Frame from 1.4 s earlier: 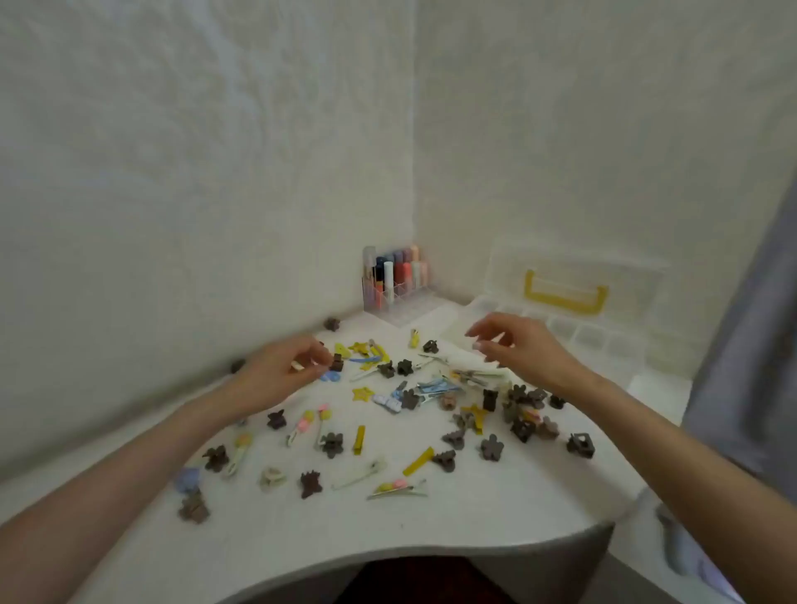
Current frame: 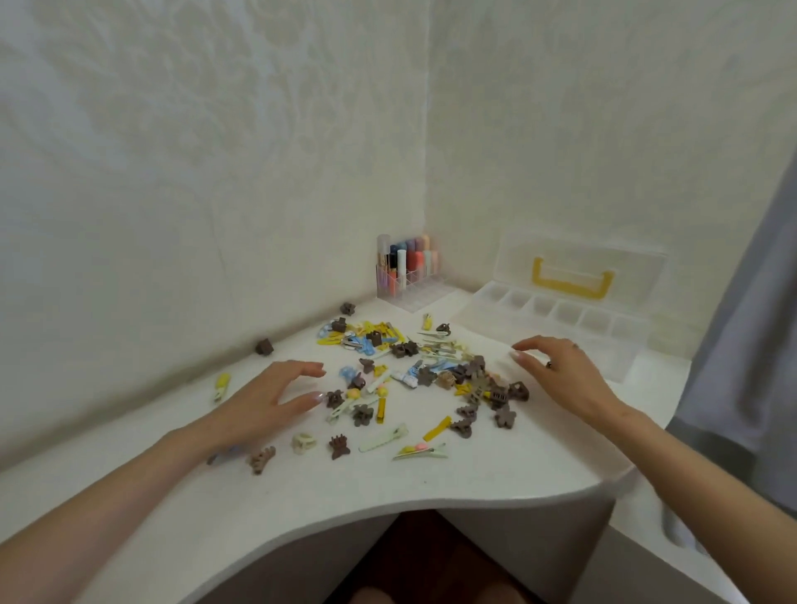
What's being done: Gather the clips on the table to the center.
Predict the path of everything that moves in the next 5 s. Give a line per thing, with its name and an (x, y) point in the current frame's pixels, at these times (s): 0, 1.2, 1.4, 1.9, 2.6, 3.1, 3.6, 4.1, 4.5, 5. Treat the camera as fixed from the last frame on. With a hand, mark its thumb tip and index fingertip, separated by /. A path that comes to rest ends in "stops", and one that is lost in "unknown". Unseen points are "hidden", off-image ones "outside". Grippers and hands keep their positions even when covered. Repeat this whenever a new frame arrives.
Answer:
pile of assorted hair clips: (398, 386) (395, 376) (386, 372) (399, 365) (406, 370) (413, 370) (411, 374) (414, 389) stops
left hand: (324, 395)/(330, 372) (290, 452)/(300, 404) (343, 450)/(338, 382) (381, 370)/(359, 339) (312, 354)/(291, 335) (354, 345)/(347, 331) (377, 320)/(370, 316) (394, 336)/(402, 328) (372, 316)/(367, 307) (403, 321)/(414, 326)
right hand: (514, 351)/(512, 349) (394, 428)/(384, 379) (400, 395)/(394, 358) (442, 361)/(437, 346) (448, 357)/(444, 339) (458, 342)/(454, 338) (447, 353)/(440, 347) (431, 310)/(427, 307) (430, 325)/(419, 332) (451, 330)/(429, 336)

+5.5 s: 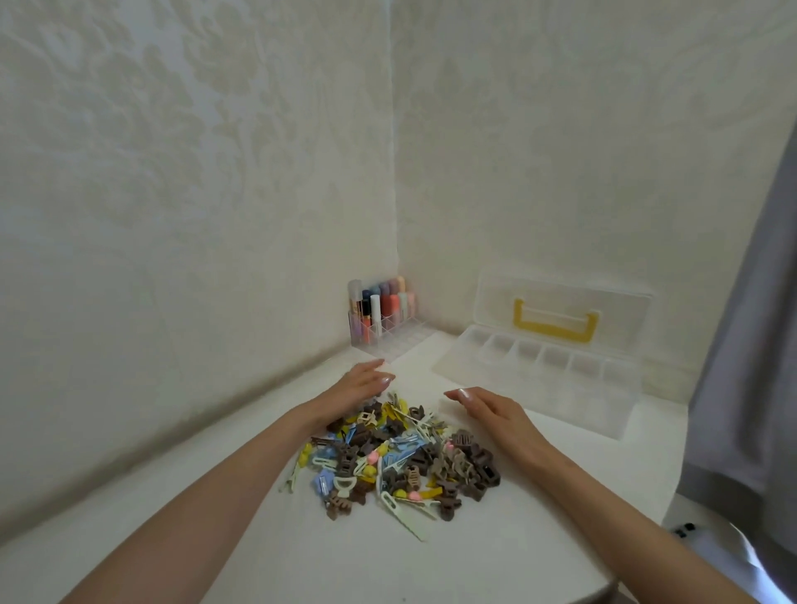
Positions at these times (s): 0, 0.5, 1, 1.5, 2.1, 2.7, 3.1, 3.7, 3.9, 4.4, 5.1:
pile of assorted hair clips: (394, 458) (392, 475) (400, 487) stops
clear storage box with yellow handle: (548, 352) (548, 352) (548, 352) (495, 352) (431, 363) (429, 365) (428, 353) (380, 355) (378, 353) (404, 362) (403, 361)
left hand: (390, 380)/(399, 375) (396, 410)/(416, 420) (387, 398)/(401, 392) (356, 388)/(367, 391) (360, 400)/(361, 380) (351, 360)/(341, 350) (357, 359)/(347, 335) (304, 361)/(296, 341) (306, 367)/(292, 354) (337, 385)/(339, 371) (398, 429)/(405, 423)
right hand: (461, 393)/(443, 396) (456, 404)/(430, 417) (509, 386)/(502, 364) (467, 383)/(454, 373) (422, 389)/(407, 375) (502, 351)/(502, 340) (504, 360)/(496, 335) (455, 341)/(450, 333) (462, 352)/(464, 341) (491, 362)/(484, 358) (474, 396)/(459, 392)

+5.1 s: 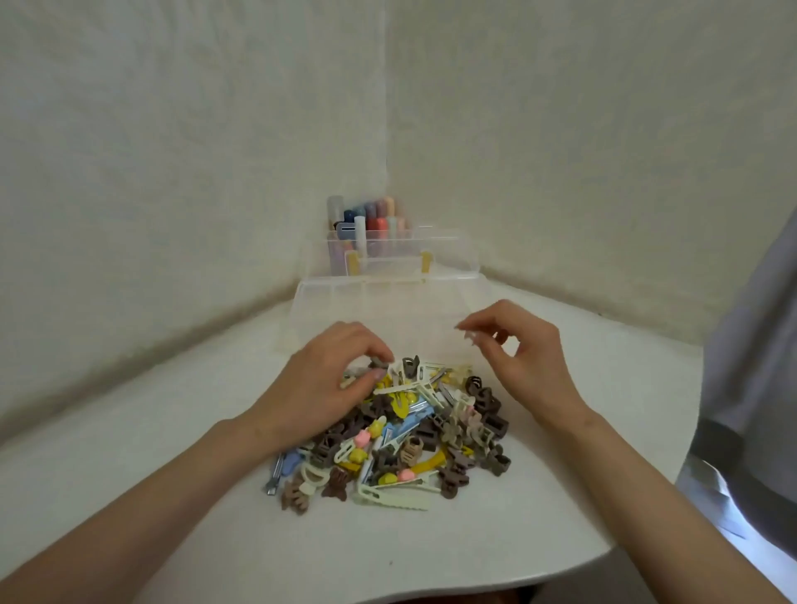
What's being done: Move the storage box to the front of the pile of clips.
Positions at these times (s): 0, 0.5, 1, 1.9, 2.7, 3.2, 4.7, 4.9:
small cream claw clip: (458, 377) (455, 376) (464, 354) (462, 360) (472, 318) stops
small brown claw clip: hidden hidden hidden hidden (410, 362) (408, 364) (421, 312) (427, 306)
left hand: (387, 369)/(394, 361) (426, 340)/(430, 339) (374, 313)/(382, 316) (376, 312)/(384, 316) (408, 345)/(401, 339) (405, 396)/(418, 363) (413, 307)/(419, 308) (417, 308)/(420, 300)
right hand: (475, 332)/(459, 328) (461, 377)/(446, 369) (459, 372)/(448, 353) (465, 372)/(442, 353) (499, 297)/(493, 284) (474, 333)/(465, 332) (420, 334)/(421, 309) (428, 322)/(431, 312)

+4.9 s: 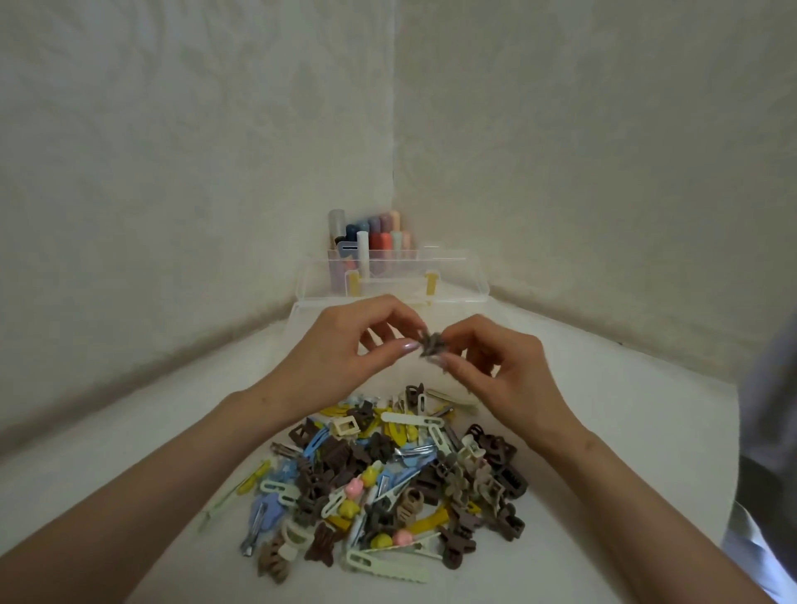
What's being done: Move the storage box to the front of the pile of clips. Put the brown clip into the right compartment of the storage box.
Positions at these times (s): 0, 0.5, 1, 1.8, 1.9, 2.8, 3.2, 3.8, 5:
pile of assorted hair clips: (384, 483) (384, 483) (384, 483) (384, 483) (384, 483) (384, 483) (388, 476) (417, 433) (421, 427)
clear storage box with yellow handle: (392, 311) (392, 311) (392, 311) (404, 290) stops
small brown claw clip: (431, 344) (483, 335) stops
left hand: (420, 340)/(424, 330) (395, 375)/(388, 354) (320, 280)/(320, 277) (312, 268)/(320, 282) (313, 265)/(320, 284) (351, 365)/(346, 361) (344, 553)/(380, 422) (409, 488)/(410, 368) (423, 375)/(414, 364)
right hand: (432, 356)/(436, 345) (491, 321)/(496, 322) (519, 302)/(514, 305) (476, 280)/(463, 280) (478, 278)/(470, 283) (498, 330)/(485, 333) (434, 520)/(405, 409) (452, 449)/(438, 364) (486, 342)/(472, 343)

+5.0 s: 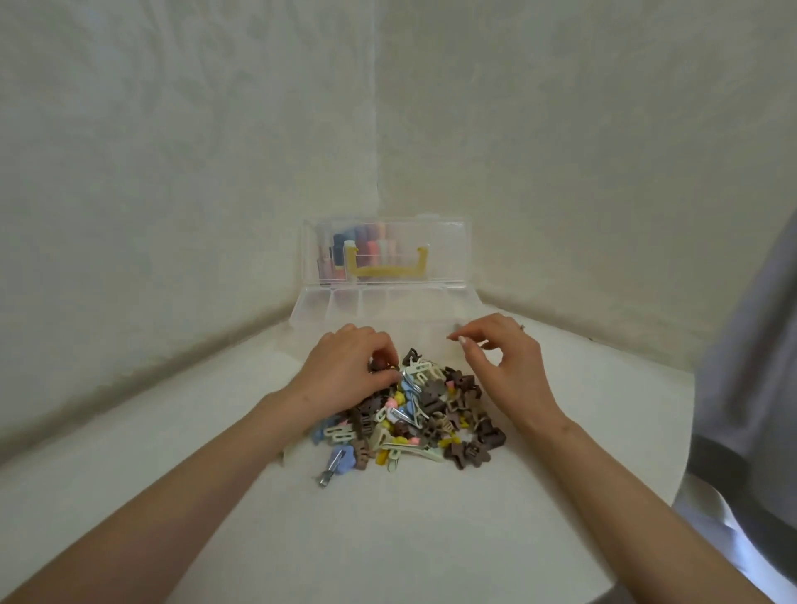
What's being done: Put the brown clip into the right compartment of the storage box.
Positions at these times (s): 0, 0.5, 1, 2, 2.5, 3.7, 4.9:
dark brown claw clip: (380, 364) (421, 348) (487, 304) (465, 327) stops
small brown claw clip: hidden hidden hidden (430, 384) (447, 356) (460, 311) (460, 311)
taupe flower claw clip: hidden hidden hidden hidden hidden (451, 392) (481, 296)
left hand: (407, 371)/(399, 361) (417, 340)/(419, 325) (413, 364)/(419, 361) (437, 386)/(435, 375) (449, 350)/(441, 352) (456, 388)/(473, 373) (437, 334)/(440, 328)
right hand: (463, 339)/(450, 341) (421, 360)/(417, 326) (480, 307)/(486, 301) (484, 346)/(467, 342) (451, 348)/(451, 348) (495, 300)/(489, 290) (483, 293)/(487, 304)

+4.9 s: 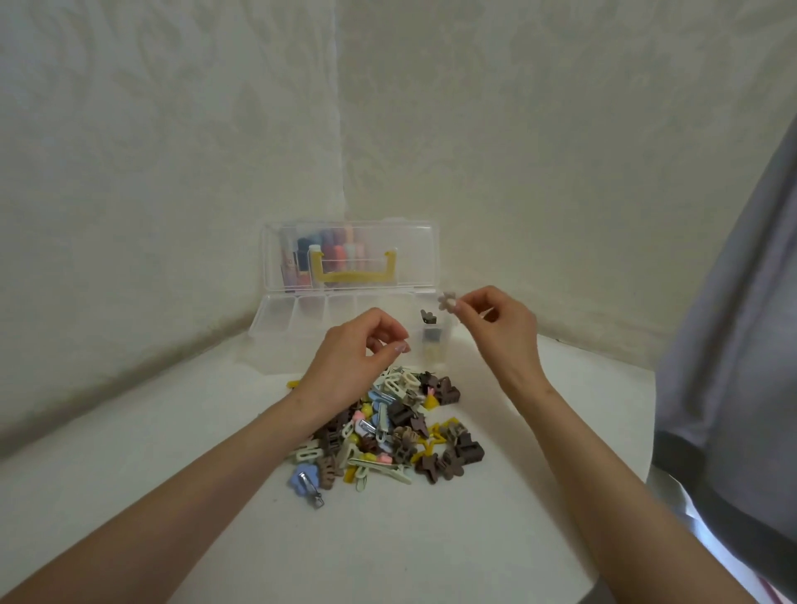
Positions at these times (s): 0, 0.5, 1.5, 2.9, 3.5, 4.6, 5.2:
taupe flower claw clip: (448, 301) (431, 332) stops
light brown claw clip: (405, 445) (405, 445) (406, 439) (430, 322) stops
beige claw clip: (456, 431) (456, 431) (456, 431) (456, 431) (457, 429) (439, 364) (458, 323)
left hand: (404, 342)/(407, 336) (414, 358)/(415, 351) (410, 443)/(417, 421) (405, 348)/(404, 353) (446, 419)/(458, 423) (441, 366)/(442, 370) (416, 344)/(420, 348)
right hand: (451, 298)/(455, 309) (454, 305)/(450, 308) (444, 342)/(438, 345) (453, 302)/(455, 306) (471, 341)/(463, 346) (467, 359)/(444, 348) (455, 330)/(461, 321)

